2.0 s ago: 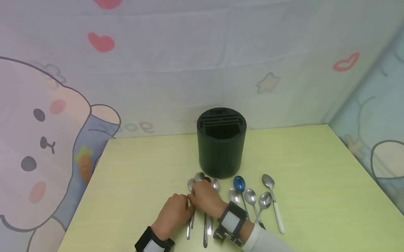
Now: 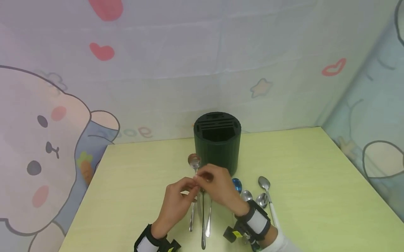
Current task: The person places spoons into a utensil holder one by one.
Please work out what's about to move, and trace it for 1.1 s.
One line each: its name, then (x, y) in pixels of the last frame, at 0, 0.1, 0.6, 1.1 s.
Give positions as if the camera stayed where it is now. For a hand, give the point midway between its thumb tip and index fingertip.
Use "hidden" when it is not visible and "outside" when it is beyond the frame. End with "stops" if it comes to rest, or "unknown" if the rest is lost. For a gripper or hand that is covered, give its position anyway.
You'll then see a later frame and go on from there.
small silver spoon: (196, 173) (197, 172) (207, 161) (215, 150)
left hand: (206, 182) (207, 180) (215, 169) (220, 154)
right hand: (201, 173) (202, 172) (211, 161) (219, 147)

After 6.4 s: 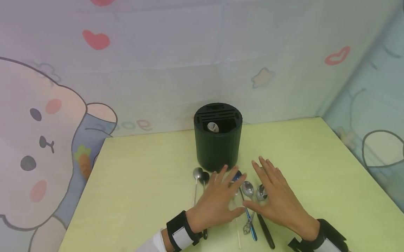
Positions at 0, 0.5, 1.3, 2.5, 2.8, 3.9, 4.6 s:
black-handled spoon: (260, 218) (260, 218) (260, 212) (241, 196) (238, 189) (239, 162) (238, 150)
silver spoon with ornate handle: (254, 211) (254, 211) (256, 208) (259, 189) (257, 199) stops

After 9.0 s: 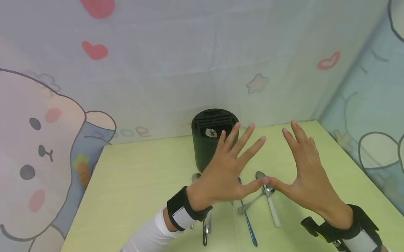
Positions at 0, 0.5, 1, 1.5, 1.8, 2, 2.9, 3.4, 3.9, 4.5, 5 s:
white-handled spoon: (270, 199) (270, 199) (270, 199) (270, 199) (270, 199) (270, 199) (271, 196) (268, 181) (264, 179) (261, 177) (258, 172)
left hand: (263, 158) (270, 172) (271, 183) (267, 187) (267, 191) (267, 193) (271, 190) (263, 164) (266, 174) (263, 172) (261, 169)
right hand: (275, 152) (278, 166) (275, 178) (272, 192) (271, 202) (271, 204) (272, 201) (267, 190) (262, 189) (268, 172) (261, 162)

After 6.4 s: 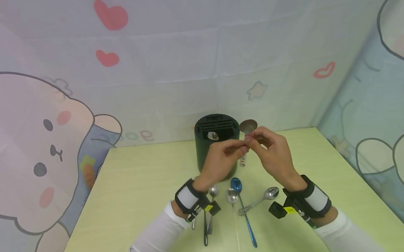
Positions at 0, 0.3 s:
white-handled spoon: (246, 143) (241, 135)
left hand: (250, 145) (246, 138)
right hand: (248, 139) (245, 131)

